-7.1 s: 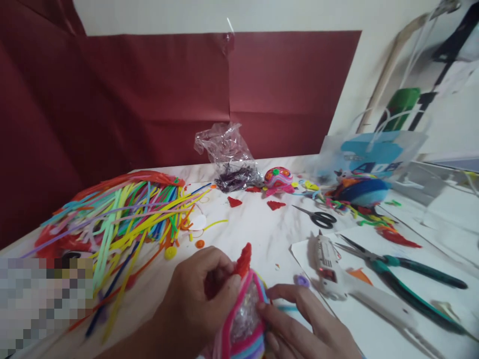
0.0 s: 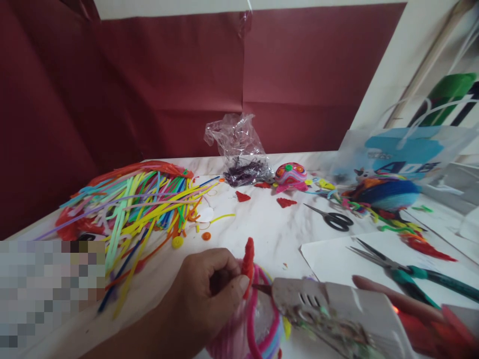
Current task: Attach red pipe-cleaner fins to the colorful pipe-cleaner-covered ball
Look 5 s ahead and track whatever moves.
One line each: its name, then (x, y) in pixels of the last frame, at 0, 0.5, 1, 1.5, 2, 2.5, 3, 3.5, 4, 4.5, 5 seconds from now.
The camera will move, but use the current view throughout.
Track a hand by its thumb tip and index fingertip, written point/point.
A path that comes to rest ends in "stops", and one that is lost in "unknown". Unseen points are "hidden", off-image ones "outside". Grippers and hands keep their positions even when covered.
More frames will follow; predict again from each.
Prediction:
colorful pipe-cleaner-covered ball: (249, 321) (254, 320) (255, 319) (257, 328) (255, 331) (253, 337) (251, 334) (254, 343) (254, 346) (253, 325) (254, 322)
white hot glue gun: hidden hidden (347, 286) (342, 326) stops
left hand: (245, 279)/(235, 295) (243, 284)/(235, 298) (242, 283)/(233, 300) (246, 290)/(239, 304) (244, 291)/(234, 308) (238, 296)/(239, 306) outside/(245, 333) (237, 330)/(252, 311) (232, 326)/(251, 309) (236, 298)/(237, 284) (235, 294)/(242, 286)

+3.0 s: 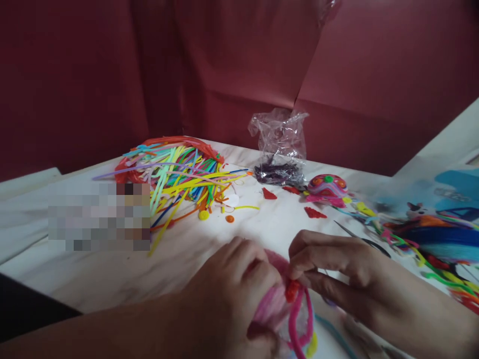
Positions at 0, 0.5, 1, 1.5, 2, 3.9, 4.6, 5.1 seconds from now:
colorful pipe-cleaner-covered ball: (283, 304) (283, 312) (283, 315) (280, 299) (282, 298) (279, 275) stops
left hand: (273, 330)/(275, 301) (268, 297)/(285, 286) (262, 292)/(285, 285) (266, 273)/(269, 262) (266, 269)/(274, 265) (276, 250)/(273, 237) stops
right hand: (299, 272)/(297, 299) (302, 276)/(303, 304) (301, 282)/(295, 303) (299, 275)/(298, 291) (302, 278)/(303, 296) unknown

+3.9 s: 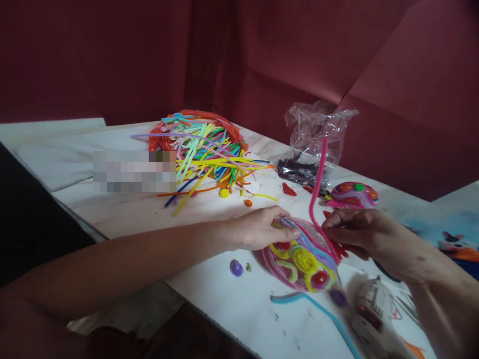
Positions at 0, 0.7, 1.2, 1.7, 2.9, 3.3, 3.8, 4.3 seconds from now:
colorful pipe-cleaner-covered ball: (299, 257) (301, 257) (300, 256) (299, 256) (299, 255) (302, 262) (309, 271) (318, 280)
left hand: (304, 234)/(297, 224) (302, 235)/(296, 222) (301, 234)/(299, 222) (299, 235)/(300, 223) (297, 237)/(300, 226) (297, 250)/(301, 232) (296, 256)/(317, 240) (312, 257)/(320, 244)

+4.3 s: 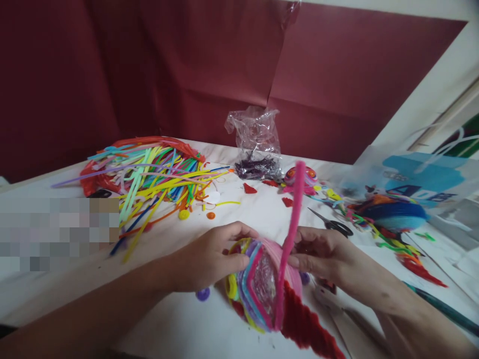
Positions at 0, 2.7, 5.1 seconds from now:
colorful pipe-cleaner-covered ball: (262, 283) (244, 237) (257, 254)
white hot glue gun: (341, 309) hidden (358, 293)
left hand: (253, 262)/(262, 244) (246, 251)/(229, 206) (252, 260)/(249, 217)

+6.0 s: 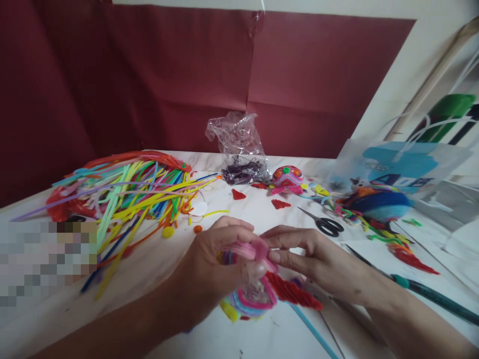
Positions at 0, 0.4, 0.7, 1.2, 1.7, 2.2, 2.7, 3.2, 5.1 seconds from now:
colorful pipe-cleaner-covered ball: (247, 282) (245, 277) (246, 276) (248, 279) (247, 278) (246, 261) (245, 267) (248, 279) (244, 281)
red triangular pipe-cleaner fin: (238, 194) (238, 194) (238, 194) (238, 194) (238, 194) (235, 195) (246, 194) (264, 243) hidden
left hand: (263, 264)/(266, 249) (236, 254)/(234, 254) (232, 254)/(230, 255) (238, 255)/(233, 253) (239, 259)/(233, 257) (233, 259)/(229, 258) (234, 257)/(229, 258) (238, 254)/(230, 261) (217, 293)/(219, 268)
right hand: (265, 254)/(256, 262) (269, 252)/(263, 264) (269, 252)/(269, 270) (278, 258)/(264, 266) (283, 254)/(268, 257) (235, 193)/(237, 191) (239, 198)/(242, 201) (255, 256)/(278, 269) (219, 247)/(232, 246)

